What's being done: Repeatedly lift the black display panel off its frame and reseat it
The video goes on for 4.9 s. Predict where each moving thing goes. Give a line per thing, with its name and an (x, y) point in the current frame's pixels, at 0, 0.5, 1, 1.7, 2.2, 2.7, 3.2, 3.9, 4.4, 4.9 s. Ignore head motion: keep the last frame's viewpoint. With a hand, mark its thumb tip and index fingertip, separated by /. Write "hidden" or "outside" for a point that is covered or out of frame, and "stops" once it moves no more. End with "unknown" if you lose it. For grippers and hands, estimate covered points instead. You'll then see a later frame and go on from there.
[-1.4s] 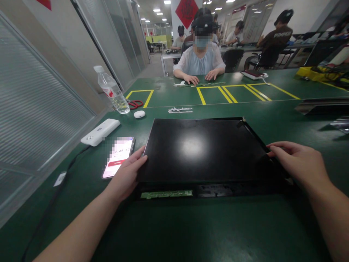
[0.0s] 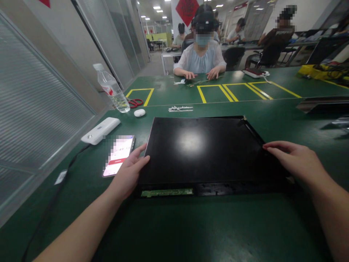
left hand: (152, 158)/(150, 143) (152, 157)/(152, 144) (152, 158)/(151, 145) (152, 157)/(151, 144) (150, 157)/(150, 145) (152, 159)/(152, 148) (152, 160)/(153, 149) (151, 160)/(153, 150) (151, 161)/(153, 150) (155, 163)/(152, 147)

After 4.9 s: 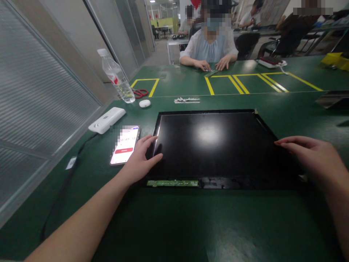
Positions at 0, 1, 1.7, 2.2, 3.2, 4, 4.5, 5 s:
left hand: (161, 154)/(158, 138) (158, 173)/(171, 163) (157, 173)/(171, 169) (157, 170)/(170, 162) (158, 151)/(158, 139) (154, 146)/(148, 137) (152, 149)/(155, 141) (152, 143)/(154, 132)

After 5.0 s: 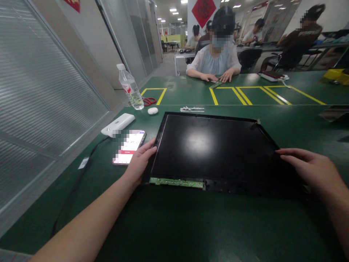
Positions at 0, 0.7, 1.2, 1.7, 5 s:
black display panel: (215, 148) (213, 147) (212, 146) (212, 148) (330, 140)
left hand: (159, 147)/(161, 137) (163, 152)/(158, 138) (163, 151)/(165, 140) (160, 153)/(165, 140) (169, 166)/(169, 150)
right hand: (280, 155)/(278, 154) (280, 156)/(278, 153) (280, 155)/(278, 153) (279, 155)/(277, 153) outside

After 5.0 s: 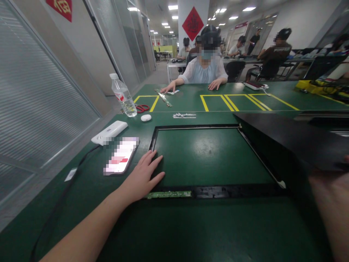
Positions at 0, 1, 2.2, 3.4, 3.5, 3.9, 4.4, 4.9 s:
black display panel: (303, 142) (294, 140) (292, 138) (242, 148) (233, 150) (218, 151) (207, 156) (196, 153)
left hand: (163, 173)/(163, 157) (162, 172)/(163, 157) (160, 171)/(162, 157) (137, 143)/(147, 141) (140, 148)/(154, 143) (140, 150)/(148, 141) (141, 153)/(144, 140) (139, 152)/(140, 135)
right hand: outside/(335, 142) (317, 160)/(320, 157) (311, 161)/(315, 156) unknown

